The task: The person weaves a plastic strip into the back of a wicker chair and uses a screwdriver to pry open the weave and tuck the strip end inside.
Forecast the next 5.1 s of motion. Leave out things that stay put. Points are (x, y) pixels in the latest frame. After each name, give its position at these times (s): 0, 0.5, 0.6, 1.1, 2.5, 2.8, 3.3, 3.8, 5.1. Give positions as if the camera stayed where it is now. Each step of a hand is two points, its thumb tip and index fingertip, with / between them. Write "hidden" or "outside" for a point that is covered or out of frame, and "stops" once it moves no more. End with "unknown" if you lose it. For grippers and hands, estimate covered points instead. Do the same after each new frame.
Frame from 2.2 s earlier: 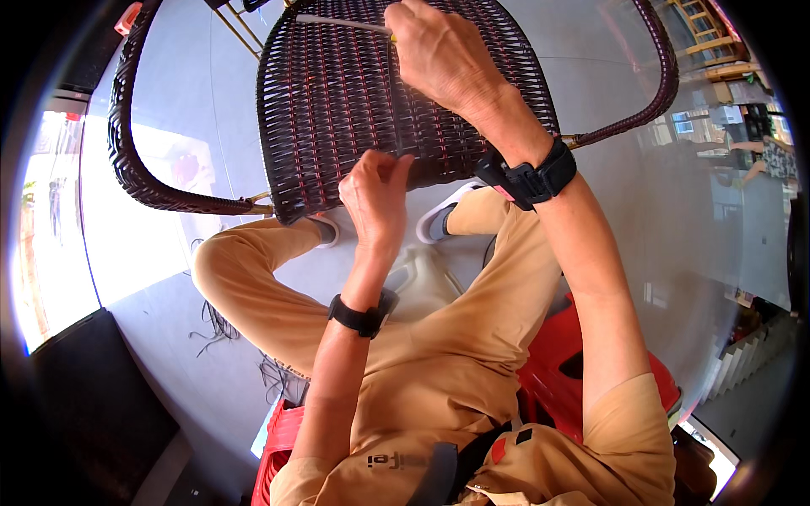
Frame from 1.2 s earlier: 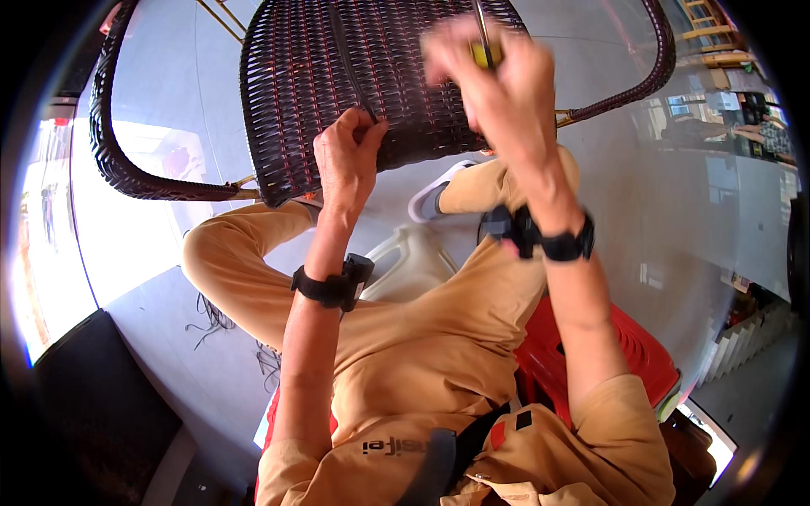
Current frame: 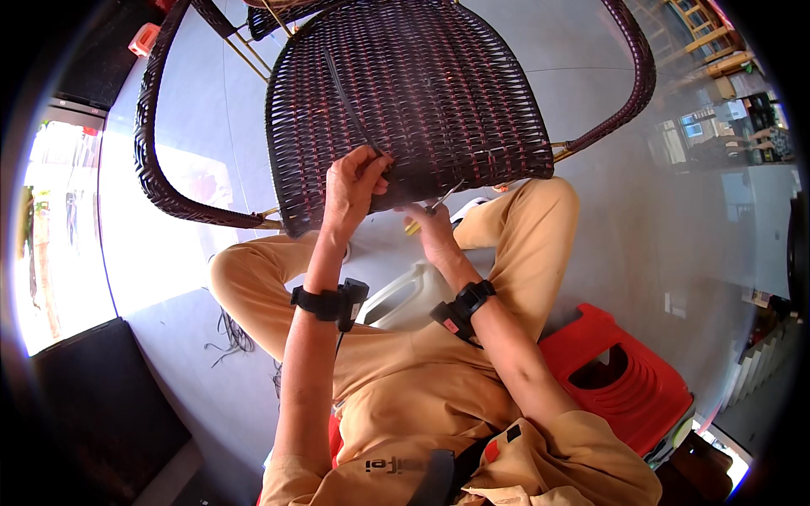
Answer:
screwdriver with yellow and black handle: (432, 209) (425, 215) (424, 214) (430, 215) (424, 215) (431, 225) (448, 194) (439, 192) (426, 185)
dark plastic weaving strip: (356, 116) (355, 139) (356, 147) (350, 141) (374, 154) (375, 194) (381, 206) stops
left hand: (385, 160)/(386, 164) (385, 171)/(377, 181) (383, 174)/(376, 184) (373, 157)/(377, 171) (355, 118)/(367, 120) (334, 124)/(353, 131) (366, 215)/(379, 227) (366, 220)/(378, 233) (370, 221)/(381, 233)
right hand: (404, 204)/(406, 194) (399, 206)/(396, 193) (398, 205)/(395, 198) (397, 217)/(397, 220) (400, 219)/(401, 220) (415, 230)/(418, 222) (460, 209)/(448, 178) (459, 205)/(440, 186) (450, 197)/(435, 181)

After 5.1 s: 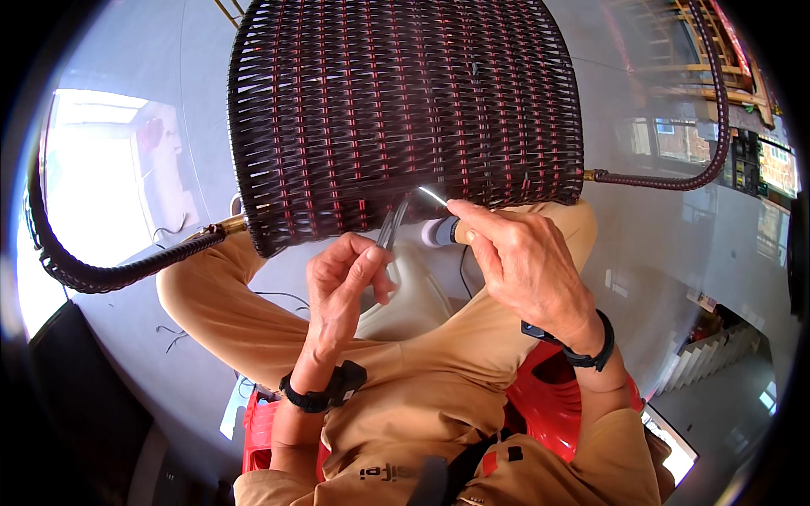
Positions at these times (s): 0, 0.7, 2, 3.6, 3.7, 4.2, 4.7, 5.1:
dark plastic weaving strip: (391, 224) (393, 226) (396, 197) (399, 189) (398, 188) (397, 180) stops
left hand: (375, 245)/(386, 258) (380, 248)/(389, 261) (399, 204)/(406, 217) (390, 179)/(396, 199) (387, 179)/(396, 197) (399, 177)/(408, 193) (402, 188)/(412, 196) (407, 188)/(409, 188)
right hand: (484, 231)/(464, 204) (466, 247)/(461, 209) (446, 234)/(449, 204) (446, 232)/(448, 206) (444, 232)/(447, 207) (445, 232)/(448, 206) stops

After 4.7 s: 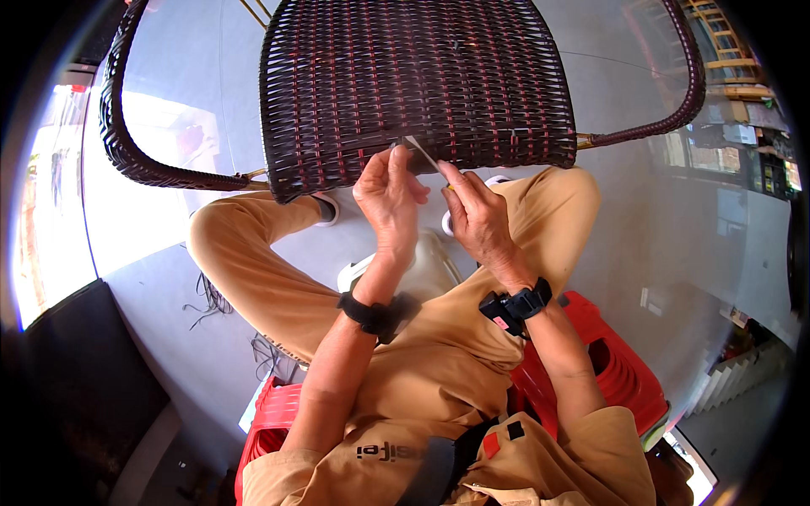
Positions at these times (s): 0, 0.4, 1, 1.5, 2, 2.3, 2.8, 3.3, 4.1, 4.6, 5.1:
screwdriver with yellow and black handle: (439, 171) (441, 170) (444, 138) (442, 123) (443, 129) (447, 124) (446, 124) (434, 116) (446, 124) stops
right hand: (449, 192)/(446, 164) (448, 190)/(447, 163) (481, 150)/(464, 138) (482, 135)/(458, 121) (476, 125)/(477, 126) (480, 127)/(475, 124) (484, 125)/(472, 121) (475, 98)/(463, 103) (455, 127)/(439, 121) (458, 130)/(442, 120) (455, 123)/(442, 126)

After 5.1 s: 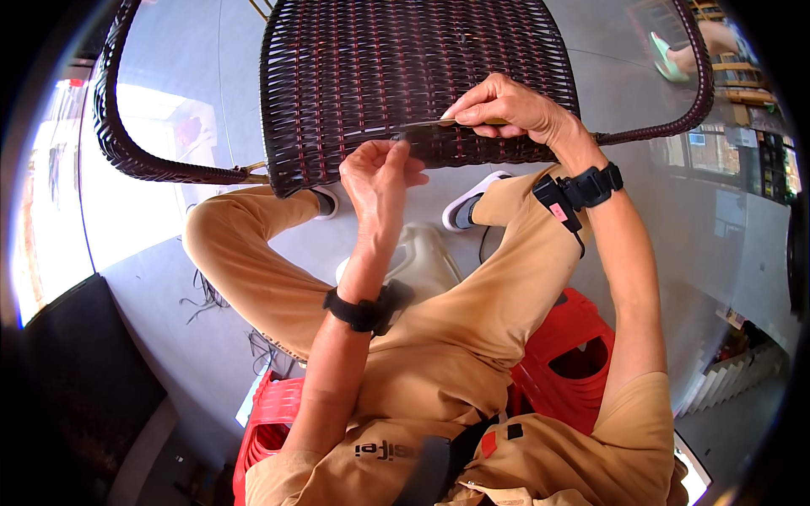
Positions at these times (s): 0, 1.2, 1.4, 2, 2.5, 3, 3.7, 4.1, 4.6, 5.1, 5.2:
screwdriver with yellow and black handle: (448, 121) (426, 138) (458, 102) (389, 106) (419, 39) (404, 16) outside outside outside (463, 102) (456, 100)
dark plastic weaving strip: (400, 137) (398, 136) (401, 129) (406, 123) (426, 97) (429, 81) (425, 63) (421, 72) (401, 59) (411, 52) (378, 49)
left hand: (403, 140)/(406, 147) (401, 138)/(403, 148) (401, 139)/(405, 151) (407, 133)/(409, 140) (394, 156)/(399, 119) (404, 145)/(405, 131) (413, 126)/(401, 114) (397, 126)/(392, 115) (405, 103)/(402, 103) (408, 78)/(410, 82) (396, 68)/(402, 70)
right hand: (460, 118)/(446, 120) (451, 149)/(437, 133) (441, 122)/(442, 95) (411, 116)/(403, 102) (454, 42)/(442, 29) (448, 23)/(437, 7) outside outside outside (447, 129)/(443, 121) (441, 125)/(438, 117)

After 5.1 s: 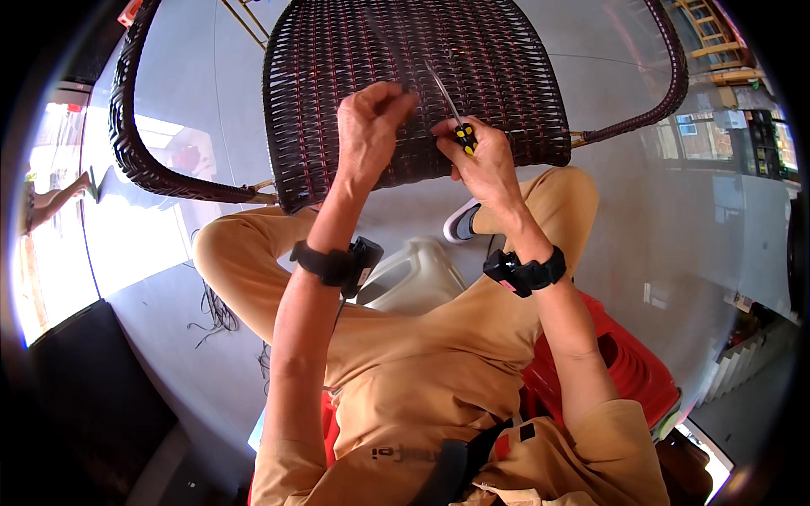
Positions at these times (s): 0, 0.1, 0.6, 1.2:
screwdriver with yellow and black handle: (454, 114) (448, 113) (415, 105) (424, 101)
dark plastic weaving strip: (402, 70) (371, 69) (398, 98) (411, 93)
left hand: (401, 95)/(403, 98) (389, 86)/(395, 88) (391, 84)/(405, 82) (405, 127)/(399, 114)
right hand: (441, 141)/(437, 134) (435, 137)/(432, 130) (404, 138)/(408, 132) (409, 131)/(415, 122)

